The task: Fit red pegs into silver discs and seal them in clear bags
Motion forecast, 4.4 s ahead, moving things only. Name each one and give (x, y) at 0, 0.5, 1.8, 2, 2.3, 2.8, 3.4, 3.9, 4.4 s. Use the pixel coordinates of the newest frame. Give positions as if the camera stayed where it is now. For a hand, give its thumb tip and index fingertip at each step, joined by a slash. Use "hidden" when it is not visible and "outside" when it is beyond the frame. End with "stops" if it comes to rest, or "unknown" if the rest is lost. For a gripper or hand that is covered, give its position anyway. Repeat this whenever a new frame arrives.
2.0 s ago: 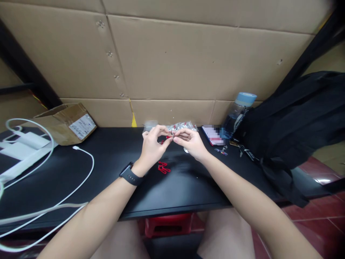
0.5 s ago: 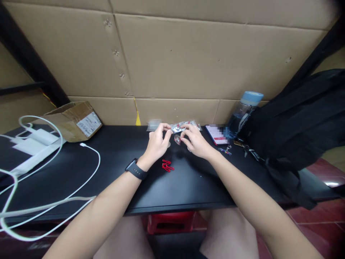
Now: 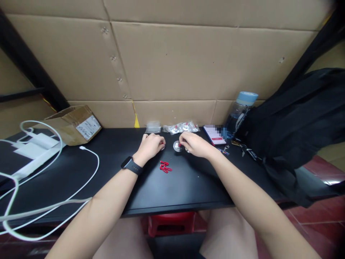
silver disc: (177, 146) (177, 154) (174, 142) (176, 141) (176, 140) (176, 140) (180, 137) (180, 141) (180, 144)
small clear bag: hidden hidden hidden hidden hidden hidden (162, 132) (174, 141) (171, 142)
red peg: (180, 145) (180, 151) (178, 143) (180, 143) (180, 141) (181, 141) (184, 137) (184, 142) hidden
red peg: hidden hidden (170, 144) (172, 143) (173, 141) (173, 142) (176, 137) hidden hidden
left hand: (163, 144)/(164, 146) (153, 146)/(159, 146) (160, 137)/(159, 131) (154, 138)/(156, 134) (155, 137)/(157, 134) (154, 136)/(157, 136) (160, 134)/(162, 131) (172, 152)/(175, 152) (169, 153)/(174, 153)
right hand: (183, 142)/(182, 145) (180, 154)/(176, 152) (174, 148)/(173, 138) (176, 147)/(174, 138) (177, 146)/(175, 137) (177, 147)/(175, 138) (179, 142)/(177, 133) (180, 148)/(177, 140) (177, 153)/(178, 147)

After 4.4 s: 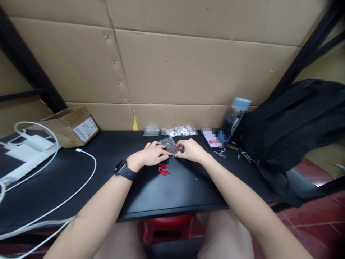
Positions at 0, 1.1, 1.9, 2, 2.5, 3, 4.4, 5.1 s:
silver disc: (178, 147) (169, 143) (168, 145) (169, 145) (171, 143) (172, 141) (182, 134) hidden
small clear bag: (169, 145) (168, 144) (168, 144) (168, 145) (170, 143) (172, 141) (182, 134) hidden
left hand: (167, 156)/(173, 156) (164, 154)/(168, 154) (164, 143)/(159, 149) (164, 144)/(159, 147) (165, 145)/(167, 136) (165, 143)/(165, 133) (164, 149)/(164, 150) (166, 150)/(165, 152)
right hand: (175, 156)/(177, 150) (171, 151)/(171, 148) (174, 147)/(170, 144) (171, 151)/(169, 147) (177, 141)/(173, 141) (176, 145)/(175, 136) (187, 136)/(187, 129) (188, 154)/(184, 148)

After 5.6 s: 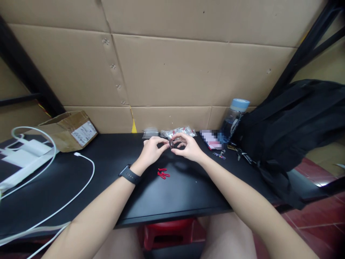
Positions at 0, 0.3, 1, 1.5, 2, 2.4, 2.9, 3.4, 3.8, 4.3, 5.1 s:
silver disc: (171, 144) (169, 144) (171, 145) (172, 150) (178, 147) stops
silver disc: hidden hidden hidden hidden (186, 153) (183, 148) (170, 144) (170, 142) stops
red peg: (169, 145) (167, 144) (170, 145) (174, 148) (177, 146) (177, 146) hidden hidden hidden hidden hidden
red peg: hidden hidden hidden hidden (164, 166) (168, 151) hidden hidden hidden (168, 141) (171, 143)
left hand: (169, 144)/(170, 145) (169, 144)/(169, 144) (170, 146)/(169, 146) (174, 153)/(175, 147) (163, 166)/(162, 166) (168, 151)/(166, 152) (172, 145)/(171, 145) (171, 142)/(171, 144) (170, 142)/(171, 143) (169, 141)/(170, 141) (167, 138)/(168, 139)
right hand: (172, 151)/(173, 139) (171, 151)/(172, 139) (173, 146)/(173, 149) (176, 147)/(177, 149) (186, 161)/(182, 151) (186, 154)/(181, 149) (171, 150)/(172, 142) (170, 149)/(173, 142) (170, 148)/(174, 140) (171, 147)/(175, 138) (174, 143)/(176, 138)

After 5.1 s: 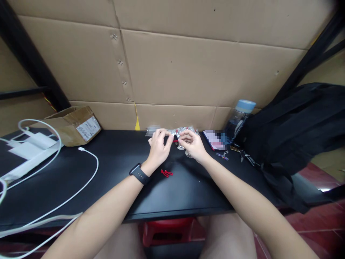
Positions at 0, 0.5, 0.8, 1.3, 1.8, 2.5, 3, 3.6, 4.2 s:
silver disc: (174, 138) (170, 146) (170, 146) (173, 142) (175, 144) hidden hidden hidden hidden
small clear bag: hidden hidden hidden hidden hidden (159, 141) (170, 143) stops
red peg: hidden hidden (180, 145) (177, 141) (181, 140) (186, 139) hidden hidden hidden
red peg: (175, 141) (173, 145) (168, 144) (170, 140) hidden hidden hidden hidden hidden
left hand: (171, 136)/(172, 137) (175, 146)/(175, 147) (169, 144)/(170, 145) (171, 141)/(172, 142) (174, 145)/(174, 146) (159, 149)/(157, 150) (168, 155)/(170, 154) (159, 157)/(171, 155) (157, 158)/(172, 156)
right hand: (178, 141)/(180, 136) (179, 141)/(180, 137) (181, 146)/(180, 146) (175, 143)/(177, 143) (176, 141)/(174, 139) (179, 143)/(180, 137) (176, 155)/(176, 149) (172, 156)/(180, 155) (173, 147)/(176, 143)

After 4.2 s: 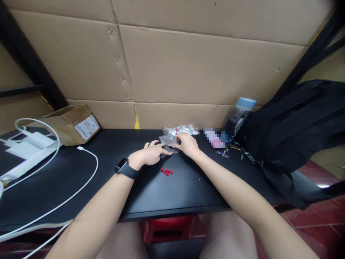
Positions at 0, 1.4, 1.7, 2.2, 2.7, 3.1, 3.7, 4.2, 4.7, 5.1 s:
small clear bag: (169, 142) (169, 145) (171, 144) (194, 133) (195, 136) (195, 138) (192, 142) (191, 136) (177, 146) (175, 148)
small clear bag: hidden hidden hidden (169, 147) (169, 146) (169, 146) (169, 146) (164, 139) hidden hidden
left hand: (157, 157)/(172, 155) (162, 144)/(164, 141) (168, 144)/(168, 144) (167, 148)/(165, 142) (167, 147)/(164, 143) (167, 147)/(164, 143) (167, 147)/(164, 143) (164, 135)/(167, 134) (178, 141)/(178, 142) (176, 140)/(175, 142)
right hand: (173, 146)/(176, 142) (173, 147)/(171, 144) (175, 144)/(171, 142) (198, 131)/(195, 128) (200, 133)/(199, 135) (202, 135)/(199, 131) (197, 145)/(196, 140) (192, 132)/(192, 131) (179, 139)/(181, 135) (178, 140)/(180, 134)

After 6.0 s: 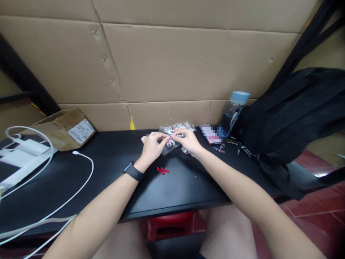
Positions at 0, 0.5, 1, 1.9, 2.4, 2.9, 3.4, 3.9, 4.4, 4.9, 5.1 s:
small clear bag: (169, 145) (168, 144) (170, 146) (172, 139) (171, 139) (172, 139) (195, 132) (190, 133) hidden hidden hidden
red peg: hidden hidden hidden hidden hidden hidden hidden hidden (166, 170) (171, 155) (170, 150)
left hand: (169, 137)/(170, 139) (168, 137)/(168, 138) (170, 138)/(170, 140) (168, 135)/(169, 138) (168, 137)/(167, 137) (168, 138)/(168, 138) (155, 135)/(155, 128) (161, 147)/(162, 139) (166, 171)/(165, 171) (170, 154)/(168, 157) (170, 151)/(167, 150)
right hand: (171, 136)/(172, 137) (169, 137)/(171, 135) (171, 137)/(171, 139) (177, 133)/(178, 134) (176, 132)/(177, 136) (175, 137)/(176, 134) (200, 127)/(199, 128) (196, 136)/(194, 138) (185, 156)/(180, 148) stops

